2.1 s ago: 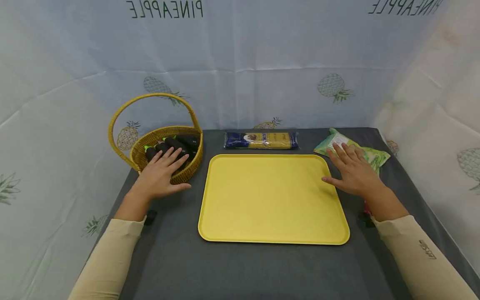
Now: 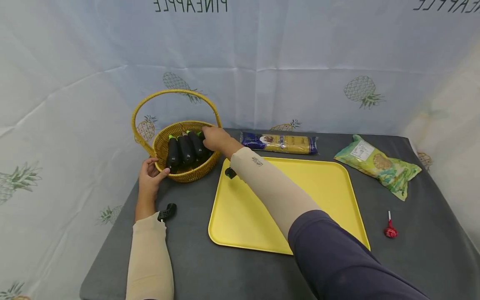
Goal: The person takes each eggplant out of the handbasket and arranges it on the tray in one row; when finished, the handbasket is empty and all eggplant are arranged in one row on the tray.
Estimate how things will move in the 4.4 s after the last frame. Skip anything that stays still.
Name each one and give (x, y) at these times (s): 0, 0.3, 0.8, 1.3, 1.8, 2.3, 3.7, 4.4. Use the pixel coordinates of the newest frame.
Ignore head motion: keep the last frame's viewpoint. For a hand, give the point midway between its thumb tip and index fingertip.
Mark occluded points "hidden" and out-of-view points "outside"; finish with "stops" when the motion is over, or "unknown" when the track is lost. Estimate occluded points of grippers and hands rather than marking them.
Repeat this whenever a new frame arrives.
dark eggplant with green stem: (203, 137) (206, 142) (224, 154) (232, 175) (231, 179) (230, 180) (226, 183) (226, 183)
right hand: (201, 134) (204, 139) (218, 148) (230, 171) (229, 177) (229, 175) (194, 138) (199, 136)

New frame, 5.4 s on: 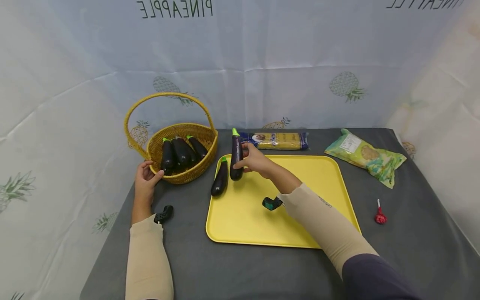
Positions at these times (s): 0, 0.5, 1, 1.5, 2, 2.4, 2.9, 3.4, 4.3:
dark eggplant with green stem: (236, 156) (239, 172) (235, 176) (232, 178) stops
dark eggplant with green stem: (181, 152) (181, 152) (181, 152) (181, 152) (181, 152) (178, 147) (181, 140) (197, 146) (241, 164)
right hand: (236, 156) (239, 171) (234, 174) (232, 164) (188, 145) (176, 146) (182, 140) (195, 146) (240, 165)

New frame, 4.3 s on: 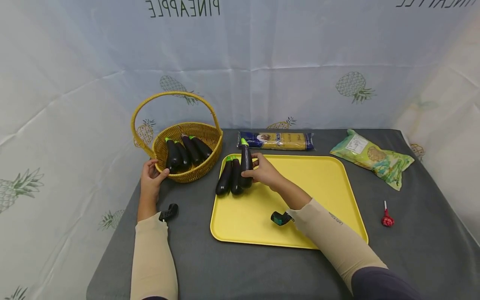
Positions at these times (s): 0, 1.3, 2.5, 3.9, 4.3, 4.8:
dark eggplant with green stem: (246, 164) (249, 177) hidden hidden (252, 183) (252, 183)
dark eggplant with green stem: (173, 154) (173, 154) (173, 153) (207, 143) (234, 150) (262, 167)
right hand: (245, 164) (250, 174) (178, 147) (206, 150) (234, 159) (261, 174)

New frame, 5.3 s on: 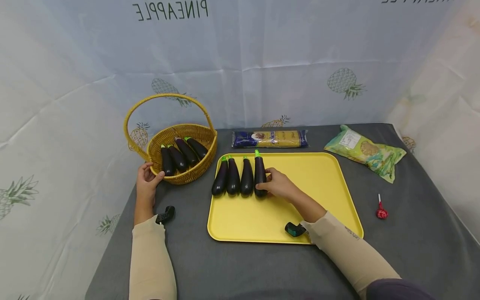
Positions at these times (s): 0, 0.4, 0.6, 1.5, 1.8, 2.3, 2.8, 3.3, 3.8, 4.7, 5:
dark eggplant with green stem: (197, 148) (197, 148) (197, 148) (194, 146) (192, 144) (193, 137) (209, 140) (245, 153) (272, 164) (273, 171) (267, 158)
right hand: (260, 179) (260, 178) (260, 175) (191, 141) (191, 143) (190, 138) (204, 139) (243, 155) (273, 164) (271, 163) (238, 150)

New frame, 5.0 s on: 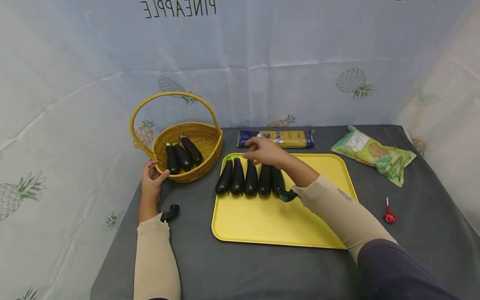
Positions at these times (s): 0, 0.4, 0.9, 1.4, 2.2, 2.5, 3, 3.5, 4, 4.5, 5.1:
purple eggplant with pale stem: (191, 149) (191, 149) (190, 147) (190, 143) (219, 139) (244, 151) (285, 167) (293, 175) (290, 177) (296, 172) (296, 172)
right hand: (243, 151) (194, 146) (188, 145) (191, 143) (218, 140) (244, 150) (286, 164) (293, 174) (292, 172) (237, 154) (184, 151)

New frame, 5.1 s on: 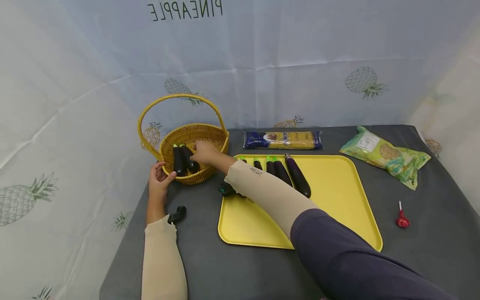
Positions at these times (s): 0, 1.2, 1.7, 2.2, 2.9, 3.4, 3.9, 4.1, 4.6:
dark eggplant with green stem: (189, 158) (205, 143) (254, 140) (304, 157) (313, 181) stops
right hand: (190, 153) (205, 145) (256, 143) (307, 159) (314, 181) (304, 163) (216, 152) (190, 155) (178, 170)

